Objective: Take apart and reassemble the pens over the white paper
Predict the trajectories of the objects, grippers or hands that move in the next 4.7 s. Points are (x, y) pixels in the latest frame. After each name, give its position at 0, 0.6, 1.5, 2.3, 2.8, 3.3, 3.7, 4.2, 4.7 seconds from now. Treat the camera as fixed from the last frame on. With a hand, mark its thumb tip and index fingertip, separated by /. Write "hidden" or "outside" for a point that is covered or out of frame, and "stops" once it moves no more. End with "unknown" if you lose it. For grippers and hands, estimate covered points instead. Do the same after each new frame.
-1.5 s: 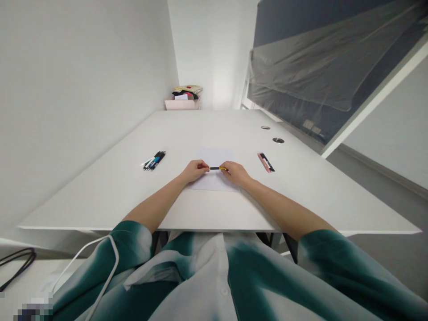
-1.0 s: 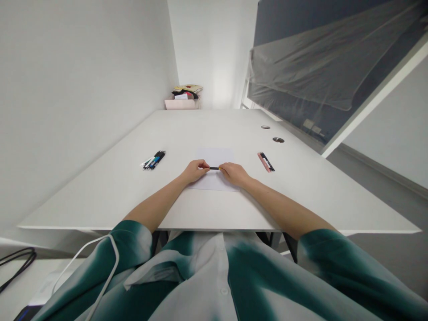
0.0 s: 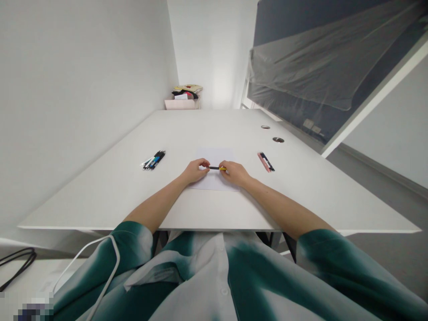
yellow and black pen: (219, 169) (219, 168) (219, 167) (219, 168) (219, 167) (218, 166) (221, 160) stops
right hand: (222, 172)/(219, 168) (221, 170)/(220, 170) (221, 170)/(219, 170) (223, 170)/(221, 168) (222, 169)/(219, 169) (222, 168)/(220, 167) (229, 156)/(227, 157) (238, 149)/(225, 156) (240, 147)/(226, 156)

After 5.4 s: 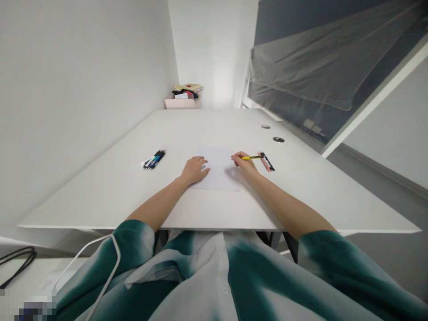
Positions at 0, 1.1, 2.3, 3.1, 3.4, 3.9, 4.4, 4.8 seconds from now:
yellow and black pen: (247, 158) (242, 159) (225, 161) (222, 160) (217, 162) (214, 172) (237, 160) (260, 162)
left hand: (208, 170)/(208, 164) (208, 171)/(206, 166) (211, 167)/(213, 168) (207, 163)/(209, 168) (203, 159)/(204, 166) (204, 160)/(206, 166) (198, 157)/(200, 161) (200, 159)/(200, 161)
right hand: (232, 157)/(233, 159) (232, 165)/(235, 166) (235, 150)/(223, 161) (236, 149)/(225, 160) (226, 165)/(225, 166) (220, 179)/(224, 181) (239, 166)/(243, 169) (262, 164)/(268, 170)

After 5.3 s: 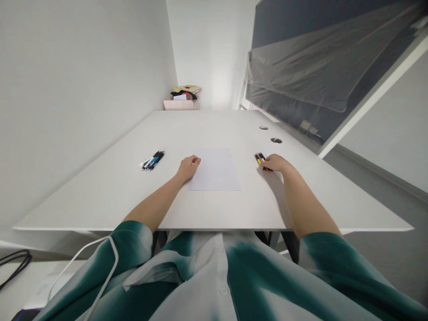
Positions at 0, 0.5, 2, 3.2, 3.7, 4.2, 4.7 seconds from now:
left hand: (199, 160)/(200, 163) (199, 160)/(200, 163) (198, 164)/(197, 163) (198, 167)/(196, 162) (195, 163)/(193, 158) (158, 162)/(157, 160) (162, 160)/(160, 160)
right hand: (262, 165)/(265, 171) (262, 166)/(264, 170) (236, 161)/(235, 158) (230, 167)/(231, 163) stops

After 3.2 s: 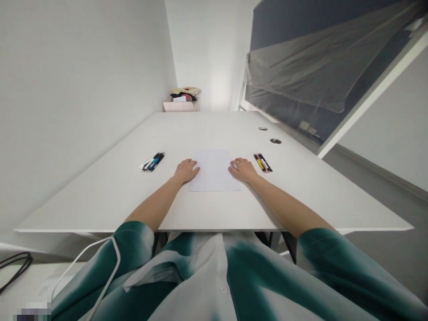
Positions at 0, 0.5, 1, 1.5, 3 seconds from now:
black pen: hidden hidden (159, 158) (161, 158) (214, 164)
left hand: (198, 168)/(196, 163) (195, 164)/(193, 160) (158, 163)/(158, 161) (162, 161)/(160, 162) (203, 166)/(202, 165)

